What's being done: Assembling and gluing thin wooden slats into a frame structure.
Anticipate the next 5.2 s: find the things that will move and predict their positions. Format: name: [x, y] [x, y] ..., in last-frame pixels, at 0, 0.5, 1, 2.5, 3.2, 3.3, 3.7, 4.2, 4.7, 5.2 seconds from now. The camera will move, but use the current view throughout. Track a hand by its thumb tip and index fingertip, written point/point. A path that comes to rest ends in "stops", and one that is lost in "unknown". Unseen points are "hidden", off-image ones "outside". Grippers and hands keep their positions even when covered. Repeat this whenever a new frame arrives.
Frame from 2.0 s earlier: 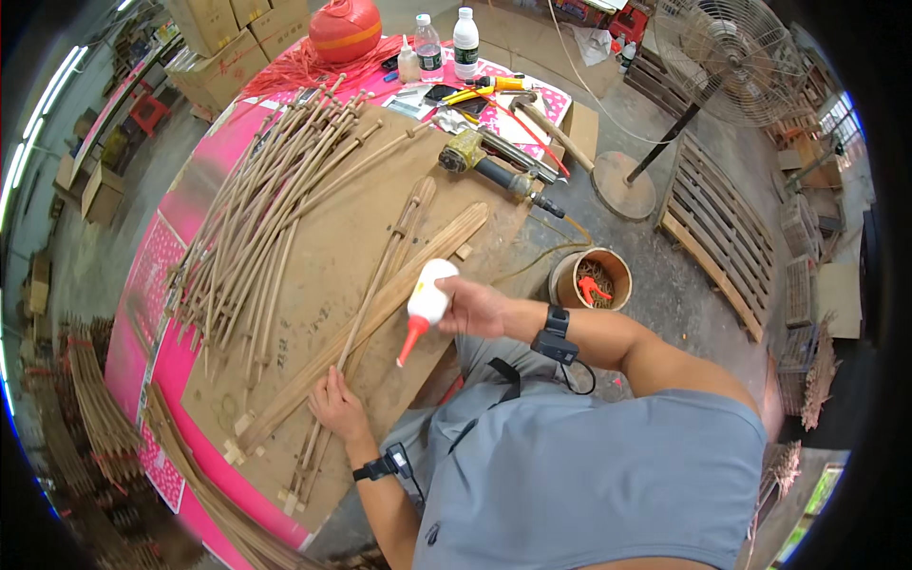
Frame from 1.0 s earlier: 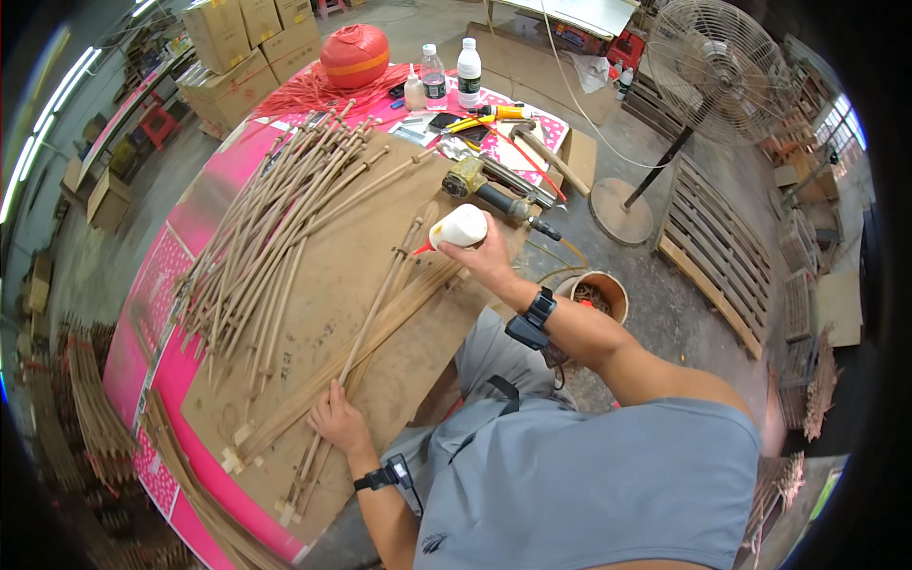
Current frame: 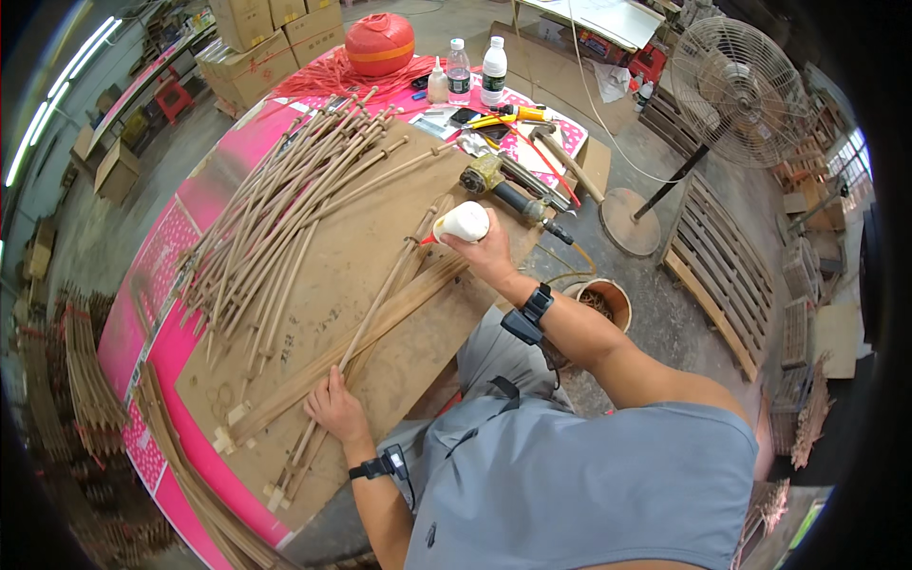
white glue bottle with red nozzle: [462, 222] [459, 224] [456, 228] [399, 313] [304, 435] [293, 452] [287, 467] [288, 471] [291, 465] [294, 437]
left hand: [340, 379]/[334, 368] [341, 377]/[335, 368] [342, 376]/[336, 368] [349, 373]/[341, 364] [356, 365]/[331, 351] [353, 367]/[328, 349] [346, 354]/[331, 336] [345, 351]/[333, 334] [345, 353]/[333, 338] [363, 353]/[343, 339]
right hand: [441, 237]/[467, 218] [439, 237]/[463, 216] [439, 243]/[462, 216] [399, 331]/[409, 293] [344, 430]/[321, 387] [334, 445]/[309, 403] [329, 453]/[294, 426] [325, 459]/[298, 425] [328, 462]/[309, 423] [325, 426]/[314, 388]

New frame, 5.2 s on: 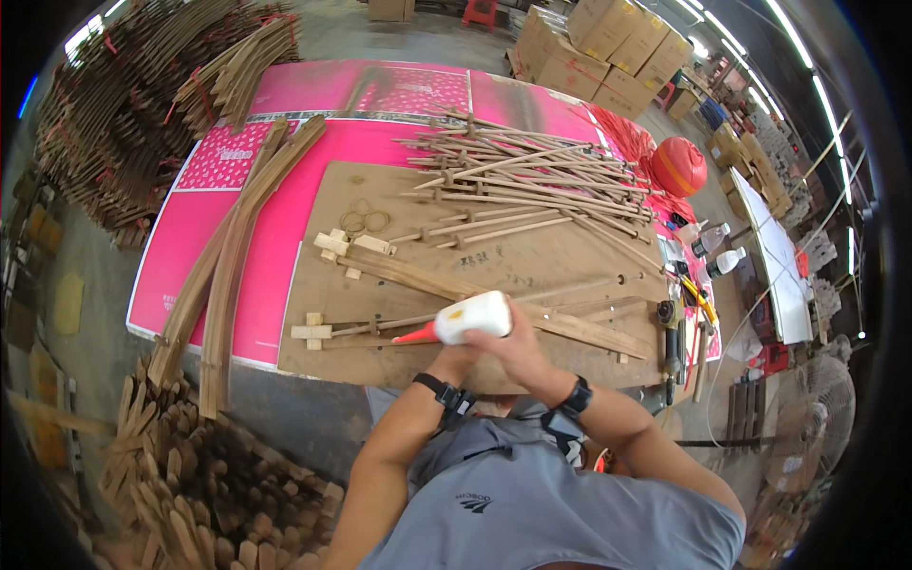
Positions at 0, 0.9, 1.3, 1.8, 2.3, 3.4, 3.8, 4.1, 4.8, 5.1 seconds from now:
white glue bottle with red nozzle: [470, 319] [560, 355] stops
yellow pneumatic nail gun: [671, 329] [671, 329] [671, 329] [671, 329] [677, 320] [595, 311] [595, 307] [586, 306] stops
left hand: [493, 322]/[500, 299] [469, 319]/[477, 311] [468, 319]/[475, 308] [470, 323]/[480, 312] [476, 327]/[483, 317] [484, 331]/[491, 319] stops
right hand: [462, 337]/[479, 304] [549, 351]/[520, 365] [585, 363]/[562, 384] [650, 340]/[670, 334] [662, 329]/[671, 327] [581, 334]/[586, 324] [580, 331]/[583, 321] [574, 331]/[577, 322] stops

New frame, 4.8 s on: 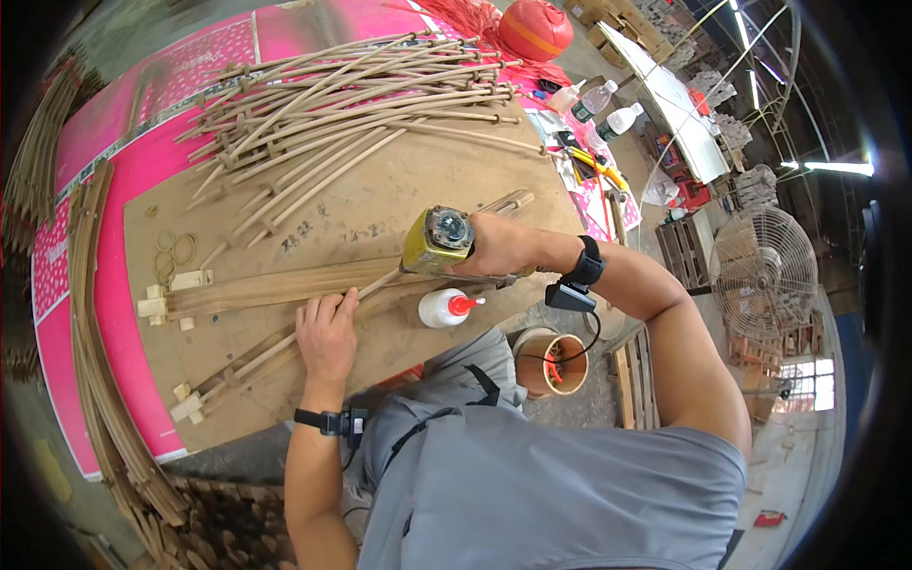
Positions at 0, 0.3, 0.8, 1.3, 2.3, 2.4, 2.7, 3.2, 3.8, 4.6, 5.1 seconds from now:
yellow pneumatic nail gun: [453, 242] [444, 246] [458, 238] [556, 195] [564, 210] stops
thin wooden stick with crosspieces: hidden hidden hidden hidden hidden hidden hidden [409, 146] [361, 177] [342, 183] [342, 183]
left hand: [354, 307]/[354, 293] [354, 306]/[353, 293] [353, 305]/[354, 292] [346, 303]/[345, 290] [295, 140]/[291, 126] [294, 138]/[288, 126] [293, 121]/[290, 117] [315, 171]/[312, 187] [286, 216]/[277, 217] [257, 184]/[247, 170] [257, 165]/[253, 157]
right hand: [451, 272]/[451, 254] [443, 279]/[443, 258] [456, 265]/[455, 248] [557, 220]/[562, 193] [421, 339]/[420, 301] [421, 339]/[420, 301] [417, 337]/[419, 300] [417, 334]/[419, 297] [425, 330]/[428, 291] stops

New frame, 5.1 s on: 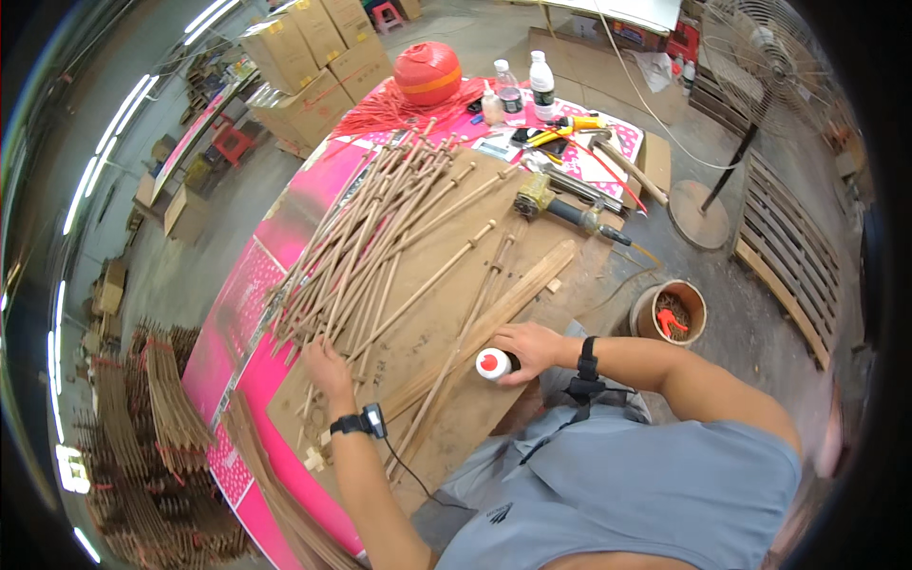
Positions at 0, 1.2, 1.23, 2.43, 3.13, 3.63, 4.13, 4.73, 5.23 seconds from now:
white glue bottle with red nozzle: [494, 363] [494, 363] [494, 363] [494, 363] [494, 363] [516, 341] [603, 260] [590, 267] [583, 263]
thin wooden stick with crosspieces: [335, 312] [440, 352] [439, 353] [444, 355] [462, 341] [461, 341] [464, 343] [458, 345] [455, 345]
left hand: [328, 341]/[323, 337] [437, 365]/[433, 355] [440, 362]/[436, 352] [437, 369]/[435, 360] [428, 369]/[424, 360] [429, 366]/[426, 359] [426, 369]/[425, 361] stops
right hand: [502, 382]/[492, 350] [503, 382]/[492, 350] [504, 382]/[493, 350] [509, 381]/[491, 339] [506, 338]/[489, 393] [517, 322]/[498, 341] [585, 274]/[598, 244] [567, 285]/[585, 255] [561, 276]/[576, 252]

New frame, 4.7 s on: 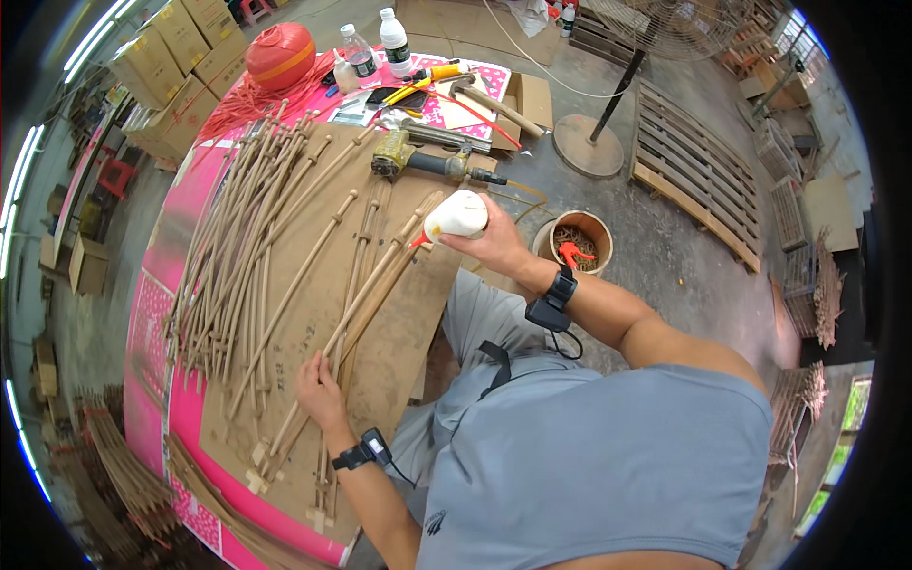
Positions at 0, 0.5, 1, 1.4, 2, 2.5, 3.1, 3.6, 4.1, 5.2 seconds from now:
white glue bottle with red nozzle: [456, 217] [448, 214] [445, 212] [444, 212] [433, 225] [378, 296] [375, 299] [374, 298] [371, 298] [295, 438]
thin wooden stick with crosspieces: [338, 332] [336, 333] [336, 334] [336, 336] [335, 340] [335, 342] [332, 343] [331, 346] [329, 348] [319, 345]
right hand: [441, 241]/[456, 204] [434, 232]/[447, 204] [430, 230]/[443, 201] [429, 232]/[443, 202] [425, 243]/[432, 209] [377, 319]/[381, 279] [373, 318]/[375, 282] [375, 318]/[376, 278] [373, 316]/[372, 281] [315, 433]/[277, 431]

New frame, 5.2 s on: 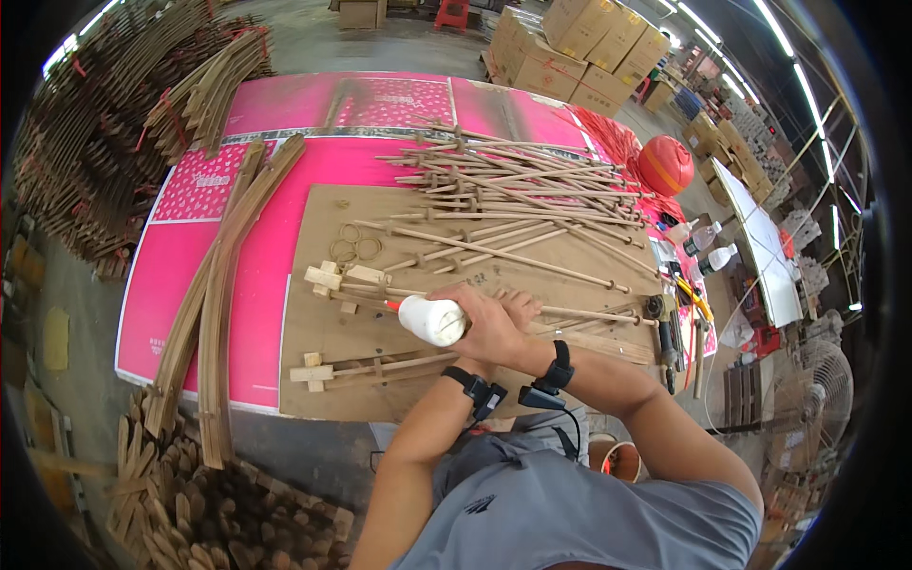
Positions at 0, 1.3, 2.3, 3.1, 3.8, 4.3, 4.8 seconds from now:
white glue bottle with red nozzle: [432, 319] [434, 300] [582, 348] [565, 366] stops
thin wooden stick with crosspieces: [497, 305] [499, 309] [498, 315] [514, 322] stops
left hand: [531, 321]/[536, 306] [533, 319]/[536, 311] [518, 326]/[521, 323] [489, 319]/[492, 312] [497, 319]/[499, 312] [498, 323]/[501, 317] [499, 327]/[504, 320]
right hand: [439, 338]/[434, 297] [428, 320]/[448, 285] [594, 339]/[563, 349] [560, 361]/[536, 378] [615, 383]/[599, 410] [642, 360]/[654, 351] [646, 338]/[666, 322]

